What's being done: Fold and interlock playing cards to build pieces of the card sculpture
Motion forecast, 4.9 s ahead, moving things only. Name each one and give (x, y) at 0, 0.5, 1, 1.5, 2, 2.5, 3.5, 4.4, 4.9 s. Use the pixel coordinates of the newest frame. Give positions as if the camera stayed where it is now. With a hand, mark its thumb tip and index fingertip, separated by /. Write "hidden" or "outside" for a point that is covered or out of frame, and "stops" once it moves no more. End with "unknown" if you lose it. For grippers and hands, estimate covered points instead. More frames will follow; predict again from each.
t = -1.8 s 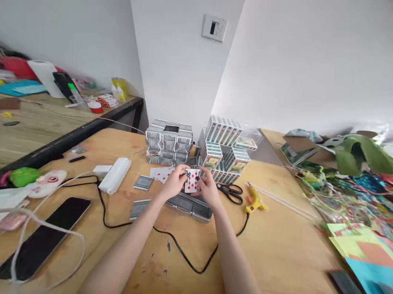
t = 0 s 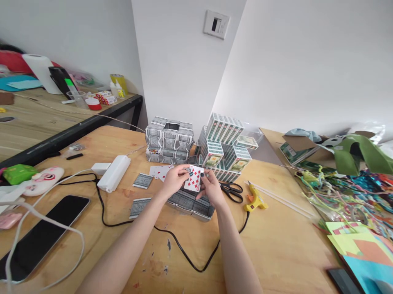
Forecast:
right hand: (201, 175)/(202, 174) (201, 175)/(202, 172) (200, 175)/(202, 173) (201, 176)/(202, 170) (200, 176)/(200, 165) (200, 177)/(200, 172) (201, 176)/(198, 168) (200, 176)/(198, 174) (200, 178)/(199, 175)

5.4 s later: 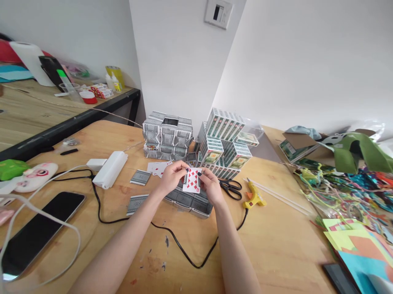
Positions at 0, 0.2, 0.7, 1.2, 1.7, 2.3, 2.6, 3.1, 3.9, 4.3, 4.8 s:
right hand: (199, 175)/(197, 172) (200, 175)/(197, 172) (199, 177)/(197, 173) (201, 172)/(197, 173) (194, 177)/(191, 178) (192, 179)/(187, 181) (191, 180)/(188, 185) (192, 179)/(186, 182) (194, 181)/(193, 186) (194, 184)/(186, 183) (197, 173)/(197, 174)

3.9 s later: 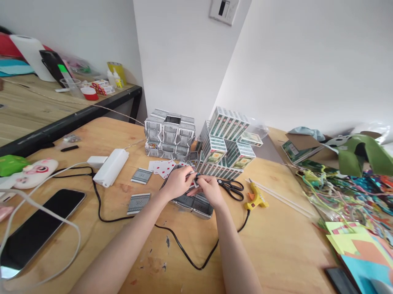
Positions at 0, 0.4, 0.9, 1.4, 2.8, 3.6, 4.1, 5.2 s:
red diamonds playing card: (193, 185) (193, 183) (195, 177) (196, 180) (193, 180) (193, 181) (194, 182) (196, 176)
left hand: (195, 173)/(192, 180) (193, 172)/(192, 178) (194, 172)/(198, 172) (193, 175)/(198, 176) (189, 174)/(194, 175) (191, 174)/(194, 175) (192, 175)/(193, 179) (192, 173)/(194, 169)
right hand: (196, 181)/(195, 186) (196, 183)/(189, 182) (200, 172)/(199, 173) (202, 176)/(197, 176) (197, 179)/(196, 177) (198, 179)/(193, 180) (199, 180)/(194, 186) (203, 173)/(200, 174)

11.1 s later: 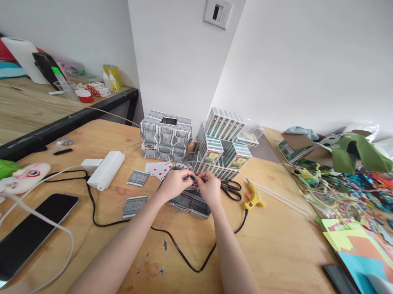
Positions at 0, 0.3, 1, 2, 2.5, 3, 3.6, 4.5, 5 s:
left hand: (189, 179)/(195, 177) (188, 181)/(196, 178) (189, 177)/(194, 163) (188, 176)/(193, 174) (187, 176)/(192, 172) (188, 178)/(196, 176) (188, 181)/(195, 177) (190, 182)/(193, 181) (189, 182)/(194, 180)
right hand: (196, 176)/(198, 180) (197, 177)/(198, 180) (201, 174)/(201, 177) (197, 177)/(192, 172) (197, 177)/(193, 177) (197, 179)/(193, 179) (198, 181)/(192, 178) (199, 179)/(194, 179) (200, 180)/(195, 180)

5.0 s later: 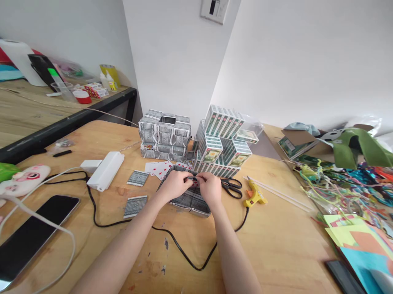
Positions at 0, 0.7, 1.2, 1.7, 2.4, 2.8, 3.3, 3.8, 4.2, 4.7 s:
left hand: (189, 181)/(194, 179) (188, 181)/(194, 177) (189, 181)/(194, 178) (189, 181)/(194, 178) (187, 173)/(190, 162) (188, 170)/(192, 166) (191, 171)/(194, 178) (192, 176)/(195, 171) (191, 172)/(193, 172) (190, 173)/(191, 171)
right hand: (200, 178)/(195, 178) (201, 177)/(195, 178) (200, 178)/(196, 178) (200, 178)/(195, 178) (203, 173)/(201, 172) (202, 171)/(203, 173) (201, 172)/(202, 173) (199, 172)/(200, 173) (202, 170)/(201, 176) (200, 173)/(200, 172)

